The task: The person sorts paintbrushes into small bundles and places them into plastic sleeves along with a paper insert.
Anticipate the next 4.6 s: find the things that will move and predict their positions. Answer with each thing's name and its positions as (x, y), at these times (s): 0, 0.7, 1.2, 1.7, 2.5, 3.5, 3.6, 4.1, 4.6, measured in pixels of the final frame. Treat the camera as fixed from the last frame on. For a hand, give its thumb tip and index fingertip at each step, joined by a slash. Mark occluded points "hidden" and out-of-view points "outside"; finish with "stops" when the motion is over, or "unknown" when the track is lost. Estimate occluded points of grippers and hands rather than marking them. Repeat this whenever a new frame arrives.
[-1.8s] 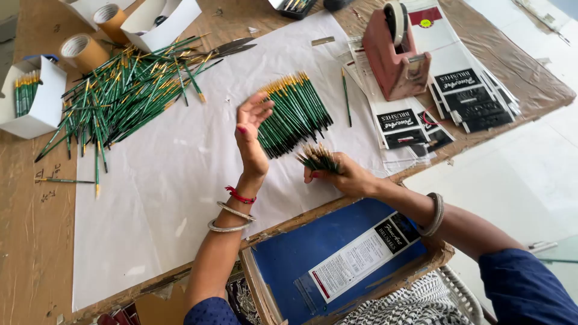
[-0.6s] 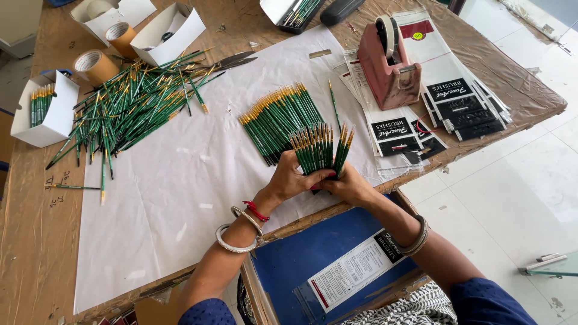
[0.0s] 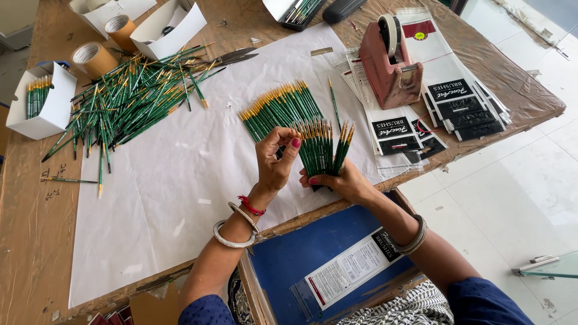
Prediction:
bundle of green paintbrushes: (322, 153) (326, 149) (324, 150) (296, 148) (257, 149) (106, 220) (106, 219) (111, 215) (94, 226)
bundle of green paintbrushes: hidden hidden hidden hidden (343, 151) (305, 71) (292, 71) (309, 93) (330, 94)
left hand: (298, 140)/(298, 139) (308, 134)/(311, 133) (306, 135)/(311, 132) (321, 142)/(323, 138) (272, 135)/(277, 146) (118, 210)/(106, 209) (118, 211)/(107, 210) (122, 207)/(108, 210) (94, 204)/(65, 197)
right hand: (311, 179)/(304, 171) (316, 174)/(305, 165) (315, 180)/(305, 167) (314, 180)/(303, 168) (317, 169)/(310, 170) (292, 76)/(314, 71) (282, 79)/(303, 76) (298, 96)/(312, 82) (318, 101)/(318, 82)

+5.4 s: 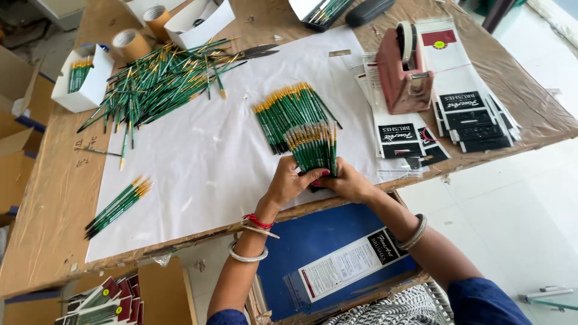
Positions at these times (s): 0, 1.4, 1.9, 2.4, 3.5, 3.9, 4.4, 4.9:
bundle of green paintbrushes: (313, 152) (320, 154) (323, 152) (315, 151) (310, 153) (311, 153) (292, 147) (300, 148)
left hand: (326, 172)/(326, 164) (308, 145)/(305, 144) (319, 146)/(312, 151) (318, 142)/(318, 145) (307, 141)/(313, 140) (307, 141)/(313, 139) (300, 136)/(306, 147) (329, 143)/(324, 146)
right hand: (315, 181)/(311, 177) (312, 183)/(302, 174) (314, 182)/(307, 170) (315, 178)/(307, 165) (313, 182)/(302, 172) (314, 182)/(302, 172) (317, 176)/(306, 170) (318, 177)/(309, 169)

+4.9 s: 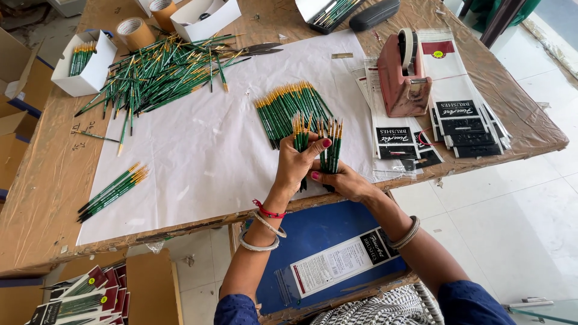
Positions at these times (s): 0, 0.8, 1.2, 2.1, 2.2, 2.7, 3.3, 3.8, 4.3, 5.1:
bundle of green paintbrushes: (301, 144) (243, 147) (184, 151) (184, 143) (183, 140) (164, 160) stops
bundle of green paintbrushes: (330, 152) (338, 133) (331, 117) (336, 77) (352, 58) (318, 149) (308, 150) (310, 150) (314, 148) (318, 151)
left hand: (328, 142)/(323, 145) (255, 147)/(250, 154) (200, 147)/(187, 138) (194, 142)/(184, 143) (194, 138)/(183, 137) (319, 156)/(326, 142) (323, 170)/(323, 162) (323, 169)/(325, 161) (296, 143)/(294, 139) (225, 84)/(229, 62)
right hand: (314, 176)/(305, 168) (328, 158)/(320, 158) (328, 135)/(326, 140) (330, 79)/(337, 84) (346, 71)/(345, 61) (315, 170)/(313, 174) (306, 180)/(303, 174) (305, 180)/(303, 172) (304, 178)/(295, 169) (306, 176)/(298, 169)

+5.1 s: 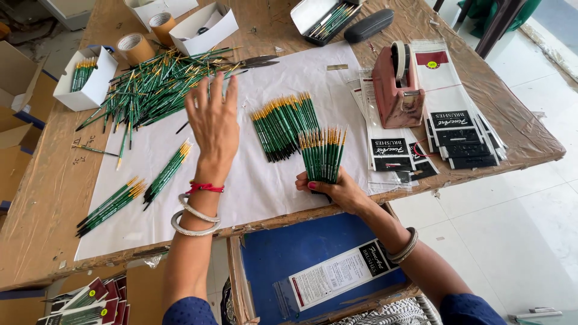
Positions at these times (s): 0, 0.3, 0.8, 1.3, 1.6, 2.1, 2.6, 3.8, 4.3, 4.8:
bundle of green paintbrushes: (322, 159) (320, 160) (325, 156) (325, 158) (313, 159) (295, 154) (293, 153) (237, 152) (229, 146) (221, 147)
bundle of green paintbrushes: hidden hidden hidden hidden hidden (329, 158) (328, 159) (342, 140) (337, 79) (323, 107)
left hand: (228, 96)/(231, 75) (292, 141)/(298, 138) (291, 144)/(296, 142) (294, 143)/(299, 146) (317, 148)/(314, 149) (316, 147)/(317, 147) (323, 153)/(318, 154) (247, 152)/(236, 154) (242, 147)/(231, 133) (237, 146)/(225, 140)
right hand: (310, 185)/(301, 177) (308, 187)/(302, 180) (310, 183)/(300, 173) (310, 183)/(300, 172) (311, 184)/(303, 175) (311, 183)/(302, 173) (311, 182)/(300, 174) (339, 153)/(327, 161) (332, 96)/(338, 104) (314, 111)/(328, 103)

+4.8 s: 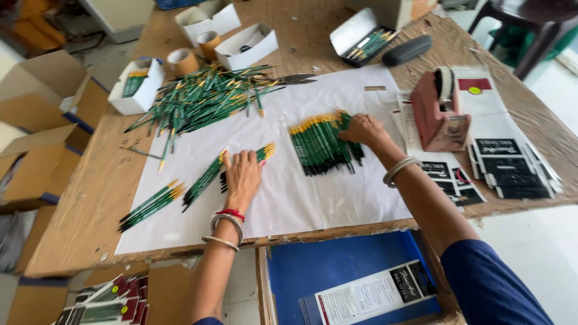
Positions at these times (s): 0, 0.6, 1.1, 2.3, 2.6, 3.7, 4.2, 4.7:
bundle of green paintbrushes: (349, 131) (372, 98) (361, 179) (350, 184) (353, 185) (345, 184) stops
left hand: (263, 162)/(252, 156) (268, 156)/(258, 151) (369, 193)/(378, 181) (334, 179)/(330, 174) (330, 171)/(330, 170) (354, 176)/(351, 177) (350, 174)/(352, 175) (350, 175)/(348, 176)
right hand: (339, 134)/(353, 127) (371, 114)/(381, 110) (353, 199)/(350, 197) (337, 212)/(328, 205) stops

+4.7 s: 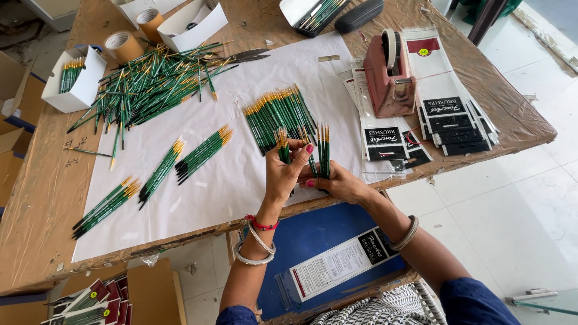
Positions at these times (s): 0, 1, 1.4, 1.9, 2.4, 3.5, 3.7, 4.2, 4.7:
bundle of green paintbrushes: (300, 155) (285, 157) (255, 196) (148, 221) (151, 211) (132, 235) stops
bundle of green paintbrushes: hidden (325, 161) (340, 160) (340, 150) (332, 95) (330, 151) (317, 157) (314, 158) (313, 161)
left hand: (309, 148)/(309, 148) (302, 144)/(307, 148) (268, 193)/(257, 195) (177, 220)/(151, 214) (176, 211)/(152, 202) (191, 184)/(199, 171) (308, 165)/(312, 145) (321, 170)/(321, 166) (321, 172)/(325, 173)
right hand: (306, 183)/(296, 177) (309, 188)/(296, 175) (318, 186)/(299, 174) (326, 172)/(312, 169) (324, 98)/(339, 104) (321, 169)/(317, 169) (313, 177)/(307, 179) (312, 184)/(307, 181) (310, 190)/(305, 187)

